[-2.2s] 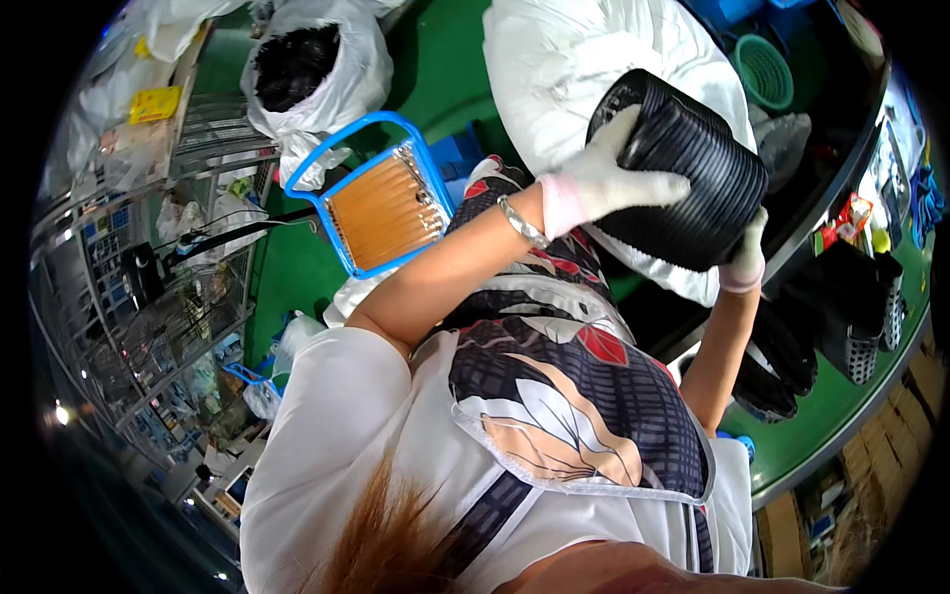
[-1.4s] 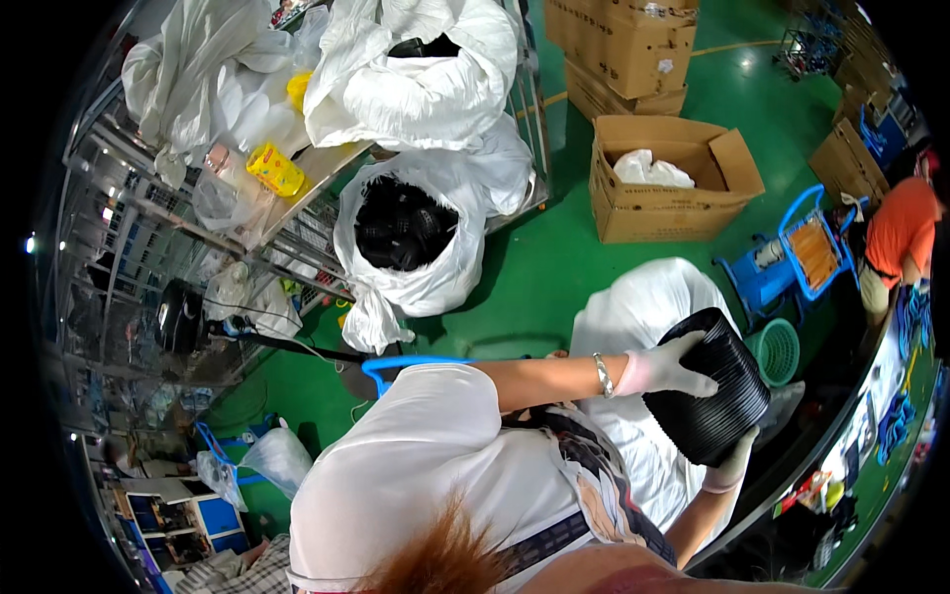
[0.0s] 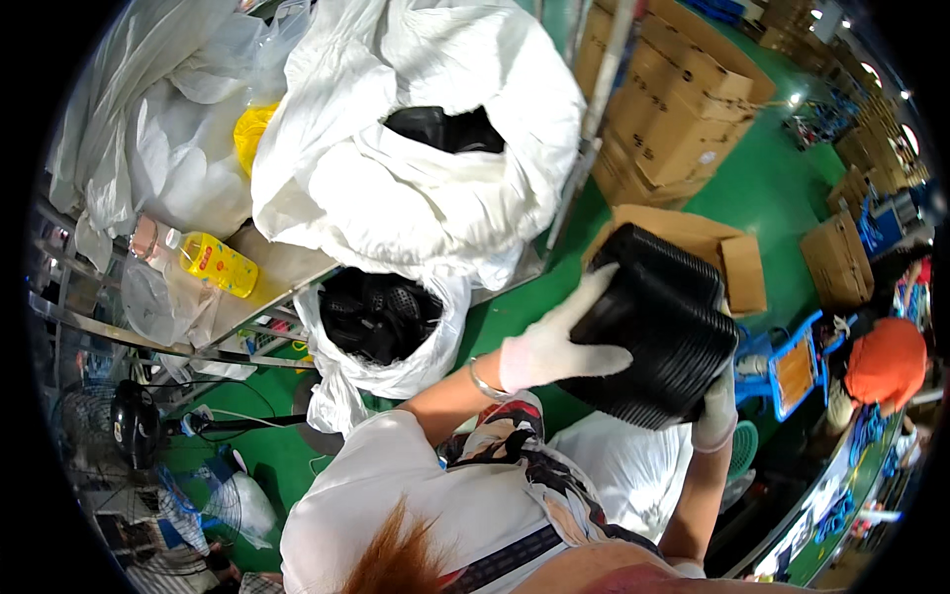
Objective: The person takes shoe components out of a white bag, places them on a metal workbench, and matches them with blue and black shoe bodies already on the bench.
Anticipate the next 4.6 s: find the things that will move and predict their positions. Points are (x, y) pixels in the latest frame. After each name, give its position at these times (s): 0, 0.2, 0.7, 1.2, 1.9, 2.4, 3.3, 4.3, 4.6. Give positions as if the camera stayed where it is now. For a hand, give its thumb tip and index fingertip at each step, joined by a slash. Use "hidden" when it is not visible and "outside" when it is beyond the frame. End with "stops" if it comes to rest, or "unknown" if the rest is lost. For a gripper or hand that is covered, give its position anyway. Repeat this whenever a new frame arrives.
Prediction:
bundle of nested black shoe inserts: (653, 327) (570, 196) (443, 21) outside (366, 46) (399, 58) outside (392, 1) outside
left hand: (619, 364)/(610, 269) (527, 250)/(508, 169) (392, 20)/(414, 11) outside (314, 26)/(331, 22) (376, 77)/(351, 63) outside outside outside
right hand: (717, 383)/(711, 323) (647, 240)/(646, 178) outside outside outside/(406, 13) (464, 41)/(442, 46) outside outside outside

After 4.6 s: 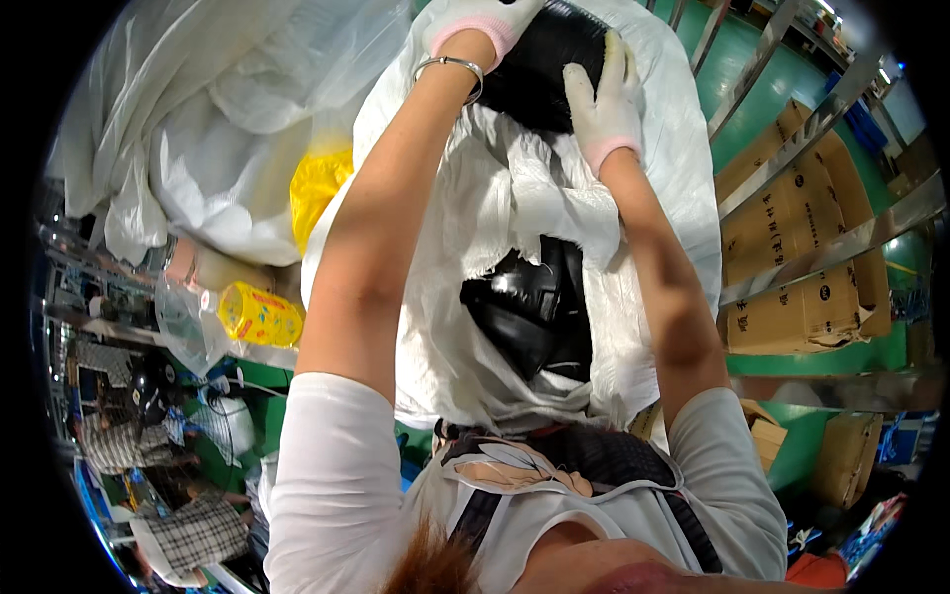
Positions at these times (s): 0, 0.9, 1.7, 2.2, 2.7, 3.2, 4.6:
bundle of nested black shoe inserts: (546, 62) (542, 55) (521, 90) (521, 90) hidden hidden hidden
left hand: outside (562, 18)/outside (335, 395)/(317, 355) (527, 540)/(530, 540) (535, 560)/(538, 556) (542, 562)/(545, 557) (543, 566)/(545, 562)
right hand: (569, 72)/(614, 37) (591, 32)/(629, 24) (563, 2)/outside (311, 316)/(282, 265) (347, 524)/(329, 524) (378, 491)/(372, 476) (355, 470)/(363, 460)

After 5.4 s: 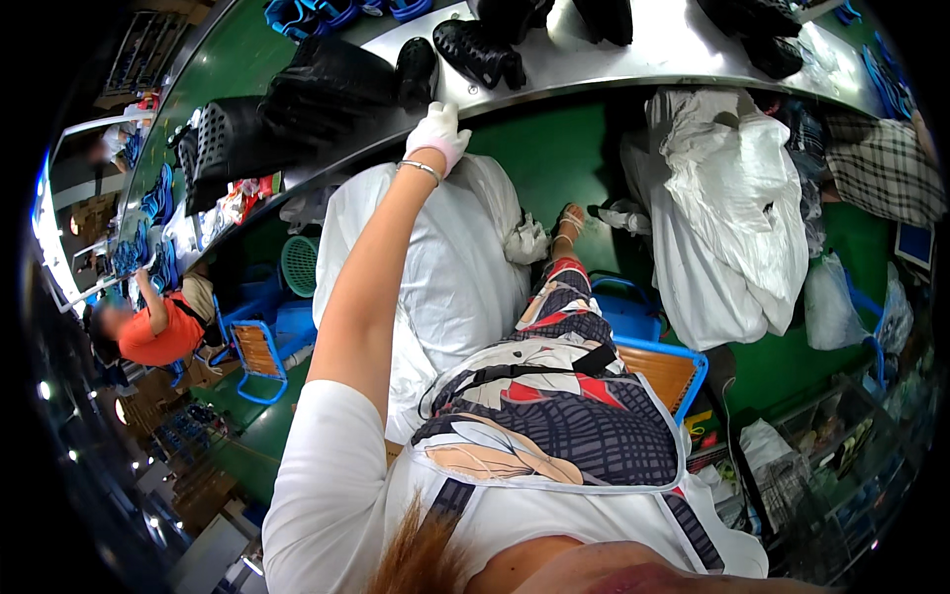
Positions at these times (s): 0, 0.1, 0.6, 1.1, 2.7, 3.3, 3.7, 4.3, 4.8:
tall stack of black perforated shoe inserts: (512, 15) (512, 15) (512, 15) (512, 15) (512, 15) (512, 15) (484, 8) outside outside
tall stack of black perforated shoe inserts: (604, 18) (604, 18) (604, 18) (604, 18) (604, 18) outside outside (591, 50) (584, 28)
blue and black shoe: (289, 18) (289, 18) (289, 18) (289, 18) (329, 8) outside stops
blue and black shoe: (330, 12) (330, 12) (330, 12) (330, 12) outside outside stops
left hand: (466, 133)/(452, 113) (473, 121)/(455, 109) (467, 98)/(451, 75) (491, 75)/(468, 56) (363, 10)/(354, 18) outside outside outside outside
right hand: (662, 233)/(657, 236) (660, 223)/(655, 226) (663, 222)/(657, 229) (693, 292)/(686, 298) outside outside outside (621, 11)/(611, 20) (584, 1)/outside

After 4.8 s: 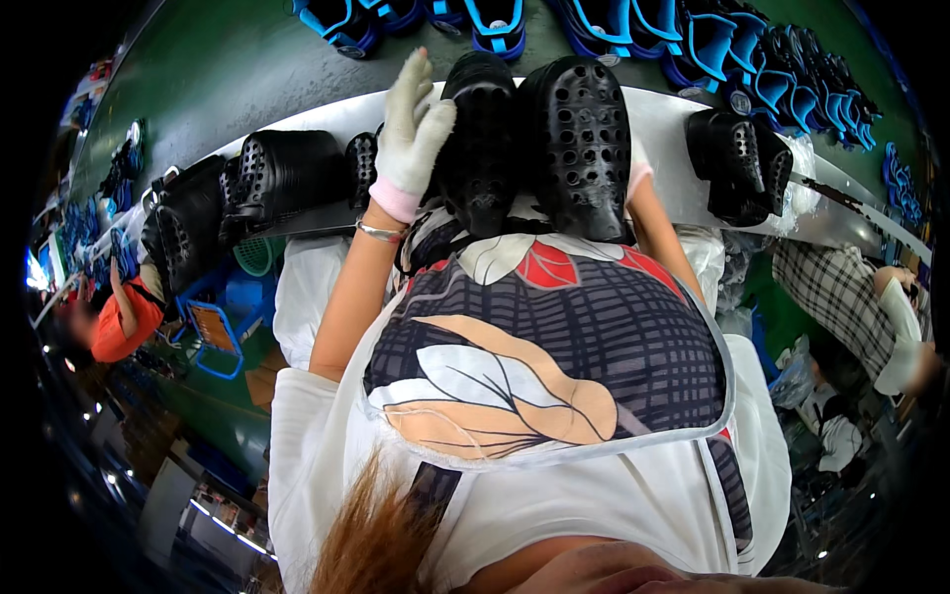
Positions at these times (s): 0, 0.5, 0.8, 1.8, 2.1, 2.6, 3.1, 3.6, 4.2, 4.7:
tall stack of black perforated shoe inserts: (478, 141) (486, 138) (486, 142) (521, 130) stops
tall stack of black perforated shoe inserts: (576, 148) (572, 133) (566, 167) stops
black perforated shoe insert: hidden hidden hidden (348, 123) (302, 58) (301, 54) (305, 25) hidden hidden hidden
blue and black shoe: (334, 25) (334, 25) (334, 25) (334, 25) (334, 25) (334, 25) (288, 14) (295, 25) (309, 19) (311, 29)
left hand: (445, 112)/(422, 62) (429, 106)/(469, 97) (414, 119)/(454, 116) (320, 88)/(365, 65) (271, 44)/(293, 28) (271, 33)/(302, 47) (339, 55)/(339, 39) (354, 47)/(349, 47) (349, 56)/(352, 49) (355, 59)/(349, 60)
right hand: (587, 131)/(582, 107) (596, 104)/(610, 49) (536, 195)/(529, 135) (400, 171)/(402, 90) (313, 98)/(367, 44) (291, 65)/(332, 46) (315, 32)/(334, 16) (297, 17)/(319, 5) (313, 34)/(322, 24) (299, 13)/(310, 12)

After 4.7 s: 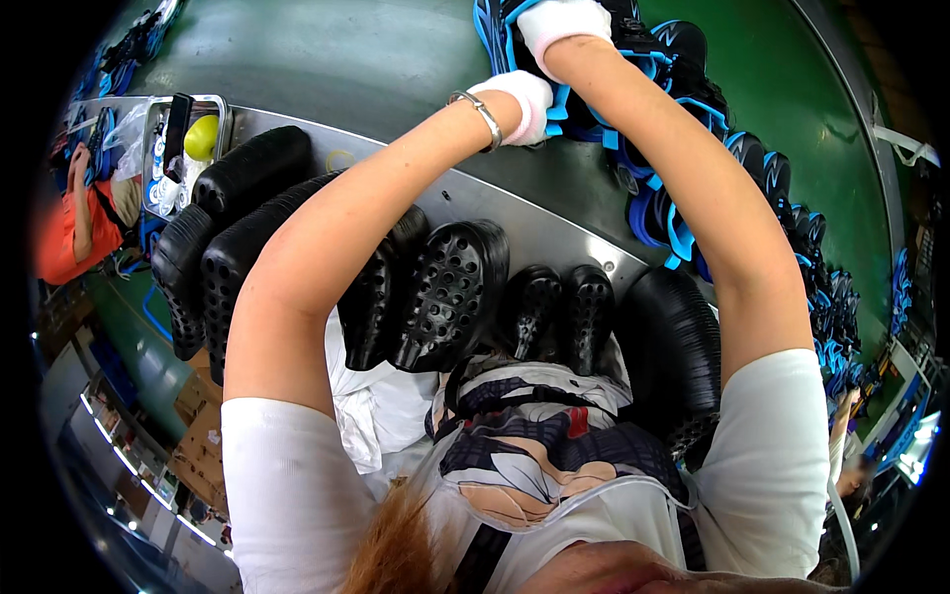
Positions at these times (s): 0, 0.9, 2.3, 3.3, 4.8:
black perforated shoe insert: hidden (736, 463) (633, 342) (519, 26) hidden
blue and black shoe: (517, 45) (352, 32) stops
blue and black shoe: (623, 52) (623, 52) (623, 52) (510, 15) (437, 42)
blue and black shoe: (683, 82) (683, 82) (683, 82) (683, 82) (547, 45)
blue and black shoe: (753, 387) (753, 387) (753, 387) (753, 387) (595, 133)
left hand: (544, 133)/(526, 116) (621, 260)/(650, 203) (638, 357)/(655, 318) (513, 77)/(503, 62) (550, 112)/(540, 94)
right hand: (534, 22)/(538, 27) (764, 460)/(770, 448) (633, 406)/(681, 344) (524, 29)/(564, 37) (592, 182)/(592, 158)

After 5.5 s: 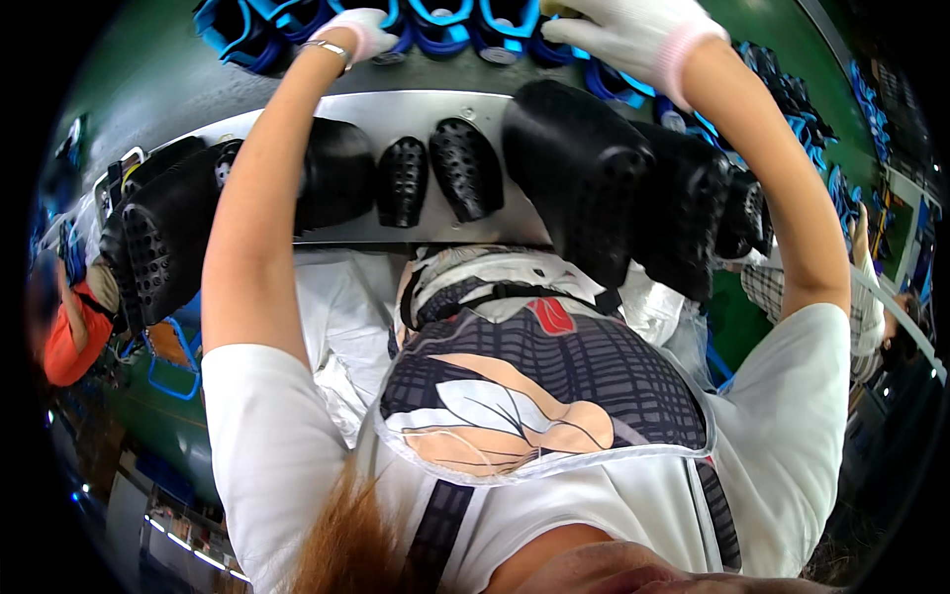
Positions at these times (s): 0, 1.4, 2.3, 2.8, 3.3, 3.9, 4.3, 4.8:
black perforated shoe insert: hidden (504, 229) (313, 45) (312, 8) hidden hidden hidden hidden
blue and black shoe: (371, 27) outside outside (343, 21) (339, 15) outside (298, 9) outside
left hand: (395, 38)/(382, 16) (466, 152)/(522, 117) (272, 12)/(285, 21) outside (302, 37)/(312, 22) (336, 46)/(324, 47) (316, 49)/(313, 33) (345, 39)/(356, 2)
right hand: (562, 30)/(576, 29) (582, 295)/(566, 229) (305, 51)/(362, 40) (314, 5)/outside (310, 15)/(328, 9) (310, 3)/outside (282, 10)/(300, 3) (674, 156)/(674, 129)

